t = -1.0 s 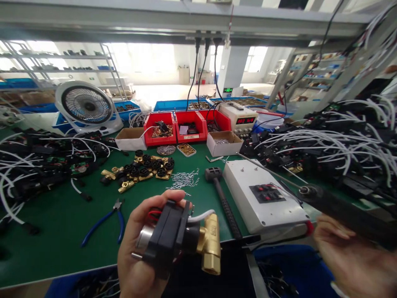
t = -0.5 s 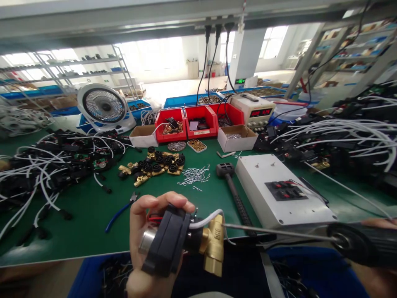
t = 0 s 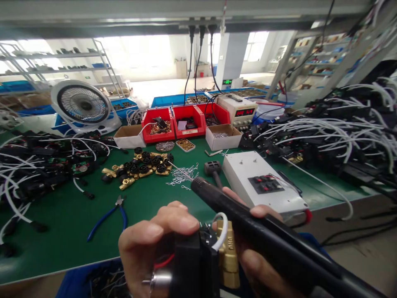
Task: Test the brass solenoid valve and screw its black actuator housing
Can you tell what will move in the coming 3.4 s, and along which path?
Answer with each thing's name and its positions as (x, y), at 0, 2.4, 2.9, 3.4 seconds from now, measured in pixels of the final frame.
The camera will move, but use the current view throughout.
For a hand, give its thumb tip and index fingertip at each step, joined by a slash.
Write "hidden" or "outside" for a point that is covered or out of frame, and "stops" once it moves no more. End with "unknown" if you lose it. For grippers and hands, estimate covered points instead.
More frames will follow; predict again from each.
brass solenoid valve with black actuator housing: (198, 263) (208, 231) stops
black electric screwdriver: (282, 246) (285, 211) (277, 205) (277, 206)
left hand: (163, 278)/(160, 229) (184, 208)/(225, 235) (181, 215)/(214, 214) (180, 212)/(219, 213)
right hand: (241, 246)/(250, 213) (241, 199)/(248, 175) (244, 200)/(248, 176) (245, 200)/(248, 176)

